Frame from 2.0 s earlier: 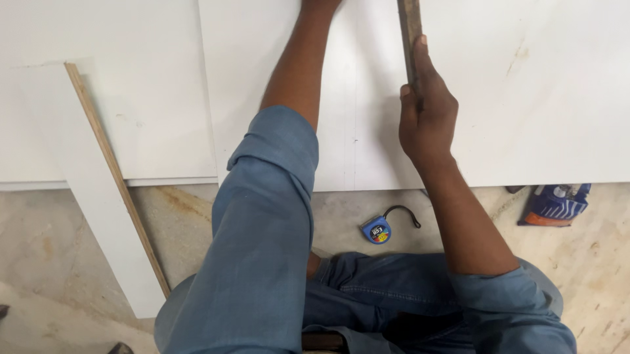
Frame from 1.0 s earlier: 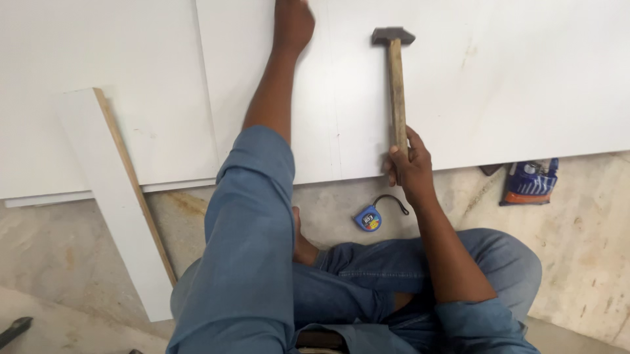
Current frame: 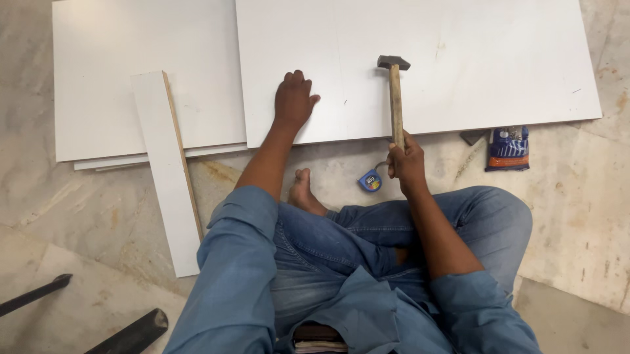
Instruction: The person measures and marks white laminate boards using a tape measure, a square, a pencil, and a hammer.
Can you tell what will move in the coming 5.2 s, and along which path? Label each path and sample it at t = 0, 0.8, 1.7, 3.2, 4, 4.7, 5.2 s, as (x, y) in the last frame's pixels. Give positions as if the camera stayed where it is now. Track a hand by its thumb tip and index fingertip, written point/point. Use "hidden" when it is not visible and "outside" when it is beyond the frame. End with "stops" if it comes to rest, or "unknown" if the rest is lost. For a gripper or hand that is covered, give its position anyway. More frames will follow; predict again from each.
wooden-handled hammer: (397, 110) (393, 106) (390, 106) (385, 120) (405, 116) (372, 167) (378, 157)
large white laminate board: (413, 49) (413, 49) (413, 49) (413, 49) (413, 49) (402, 76) (398, 69)
left hand: (315, 98)/(307, 90) (301, 100)/(300, 98) (306, 143)/(307, 141) (327, 182)/(325, 182) (272, 104)/(263, 99) (256, 108)/(236, 112) (253, 110)/(243, 125)
right hand: (391, 147)/(394, 129) (389, 142)/(393, 126) (384, 142)/(390, 125) (380, 145)/(387, 129) (413, 158)/(414, 143) (401, 178)/(395, 169) (412, 132)/(407, 142)

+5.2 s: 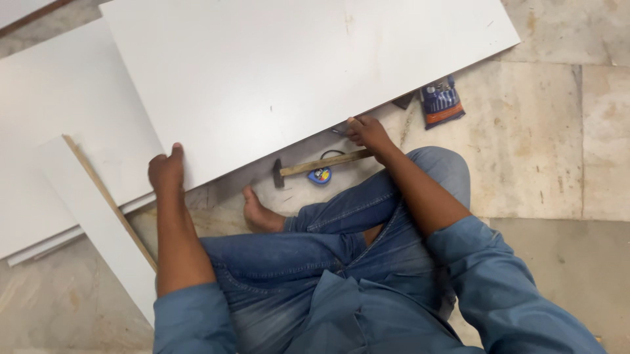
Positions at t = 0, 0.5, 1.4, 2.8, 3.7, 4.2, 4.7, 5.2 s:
large white laminate board: (310, 59) (309, 44) outside (447, 49) stops
blue tape measure: (320, 175) (320, 175) (320, 175) (320, 175) (320, 175) (336, 170) (309, 150) (317, 158)
left hand: (177, 143)/(173, 162) (184, 141)/(178, 165) (404, 116)/(394, 112) (256, 147)/(233, 118) (316, 186)/(319, 175) (337, 181)/(340, 162) (304, 134)/(304, 134) (316, 134)/(304, 125)
right hand: (348, 118)/(348, 128) (359, 109)/(354, 115) (499, 131)/(437, 109) (412, 79)/(407, 72) (342, 165)/(334, 154) (337, 159)/(336, 153) (315, 137)/(307, 144) (314, 137)/(310, 141)

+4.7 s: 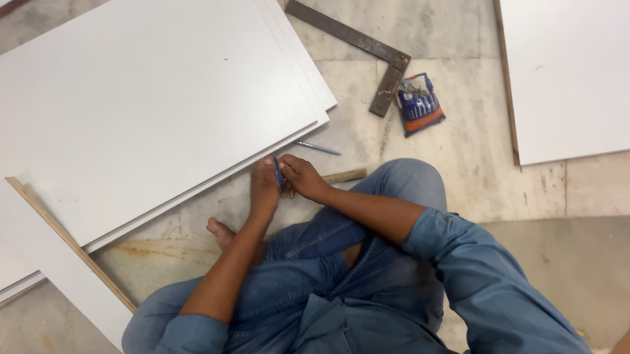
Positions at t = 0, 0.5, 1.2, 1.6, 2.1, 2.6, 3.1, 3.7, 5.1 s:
blue tape measure: (278, 174) (285, 183) (223, 166) (249, 158) (256, 150) (259, 153) stops
gray-blue pencil: (318, 148) (318, 148) (318, 148) (318, 148) (305, 167) (329, 113) (311, 132) stops
left hand: (271, 160)/(272, 158) (283, 161)/(271, 148) (226, 162)/(223, 161) (253, 154)/(249, 154) (260, 149)/(257, 149) stops
right hand: (283, 163)/(275, 168) (281, 164)/(277, 167) (320, 121)/(320, 119) (327, 120)/(327, 119) (320, 166)/(320, 164) (325, 108)/(320, 108) (303, 133)/(299, 132) stops

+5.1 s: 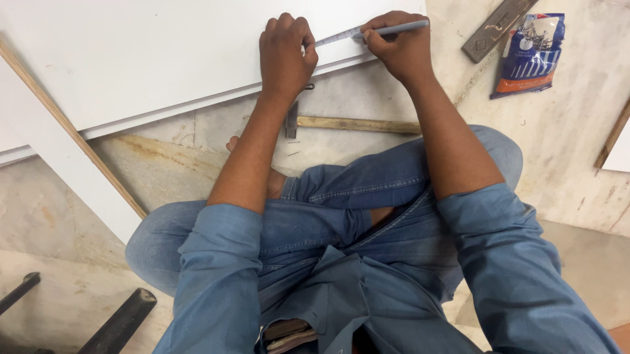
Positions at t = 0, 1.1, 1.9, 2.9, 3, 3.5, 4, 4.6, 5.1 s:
gray-blue pencil: (392, 29) (392, 25) (392, 26) (399, 21) (400, 19) (396, 27) stops

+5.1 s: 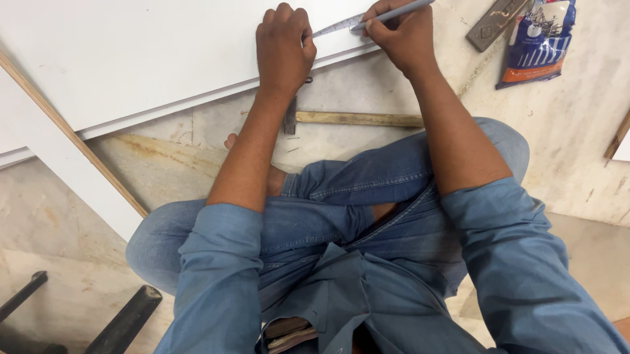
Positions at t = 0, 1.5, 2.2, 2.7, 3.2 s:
gray-blue pencil: (393, 14) (383, 21) (381, 21) (386, 19) (403, 3)
right hand: (369, 20)/(367, 20) (366, 24)/(358, 22) (364, 23)/(359, 22) (370, 21)/(364, 20) (389, 2)/outside

